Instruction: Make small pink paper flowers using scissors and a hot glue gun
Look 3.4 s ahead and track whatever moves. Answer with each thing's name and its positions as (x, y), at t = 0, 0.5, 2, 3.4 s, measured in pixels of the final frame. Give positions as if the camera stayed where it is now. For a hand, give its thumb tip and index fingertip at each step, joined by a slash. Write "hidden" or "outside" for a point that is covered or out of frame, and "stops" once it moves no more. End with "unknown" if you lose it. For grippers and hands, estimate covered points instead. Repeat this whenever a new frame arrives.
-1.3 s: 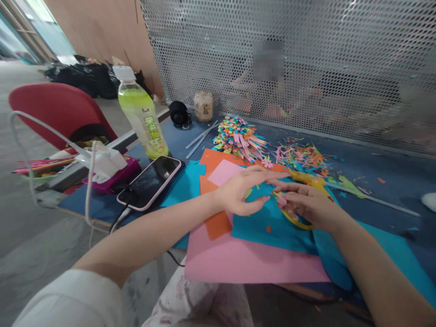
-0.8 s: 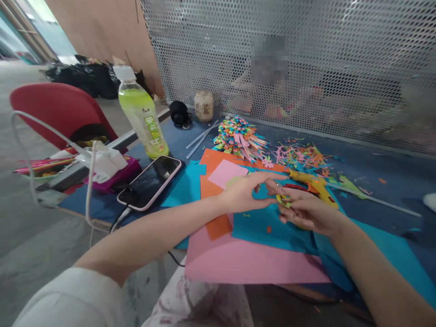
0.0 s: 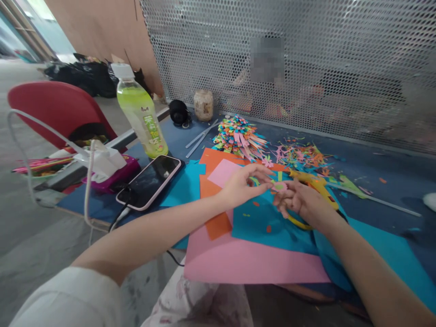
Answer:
right hand: (283, 180)/(276, 190) (276, 188)/(278, 191) (275, 192)/(278, 197) (273, 199)/(275, 178)

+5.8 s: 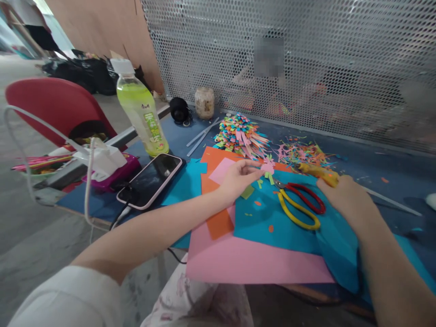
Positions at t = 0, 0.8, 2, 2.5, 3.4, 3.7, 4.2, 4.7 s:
small pink paper flower with green leaves: (268, 171) (262, 167) (261, 166) (263, 166) (259, 164) stops
yellow hot glue gun: (322, 174) (315, 161) (314, 160) (319, 163) (312, 161) stops
left hand: (269, 173)/(260, 167) (265, 167)/(254, 164) (265, 166)/(254, 164) (265, 167)/(255, 164) (261, 165)/(252, 162) stops
right hand: (316, 178)/(325, 184) (303, 177)/(319, 166) (304, 176)/(318, 166) (308, 175)/(325, 169) (301, 178)/(316, 171) stops

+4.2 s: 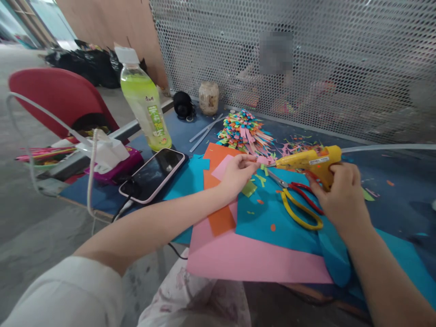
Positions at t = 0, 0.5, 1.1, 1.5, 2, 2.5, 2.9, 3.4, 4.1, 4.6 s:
small pink paper flower with green leaves: (264, 163) (264, 162) (262, 162) (262, 161) (268, 164) (270, 167) (278, 176) (281, 180) (284, 183) (285, 184)
yellow hot glue gun: (317, 161) (318, 161) (316, 161) (319, 161) (326, 165) (325, 171) (324, 179) stops
left hand: (263, 163)/(255, 160) (265, 164)/(255, 160) (262, 163)/(255, 160) (260, 162)/(255, 160) (269, 164)/(258, 162) (270, 168)/(261, 164) (279, 177)/(271, 172) (280, 181)/(273, 175) (289, 186)/(274, 178) (288, 187)/(276, 180)

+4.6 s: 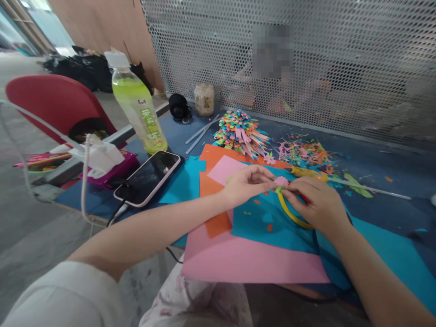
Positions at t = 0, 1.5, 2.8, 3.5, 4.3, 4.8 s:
small pink paper flower with green leaves: (280, 183) (277, 192) stops
right hand: (283, 188)/(285, 195) (280, 190)/(280, 197) stops

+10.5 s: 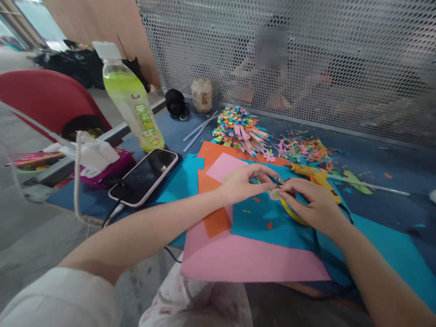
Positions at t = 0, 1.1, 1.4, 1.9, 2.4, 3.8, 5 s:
left hand: (278, 186)/(278, 179) (276, 181)/(278, 177) (276, 184)/(279, 178) (276, 187)/(278, 178) (274, 178)/(274, 174) (275, 195)/(279, 181) (278, 187)/(279, 181)
right hand: (278, 192)/(280, 199) (279, 192)/(278, 198) (280, 192)/(278, 199) (279, 192)/(279, 200) (283, 189)/(280, 194) (288, 191)/(281, 192) (286, 192)/(281, 193)

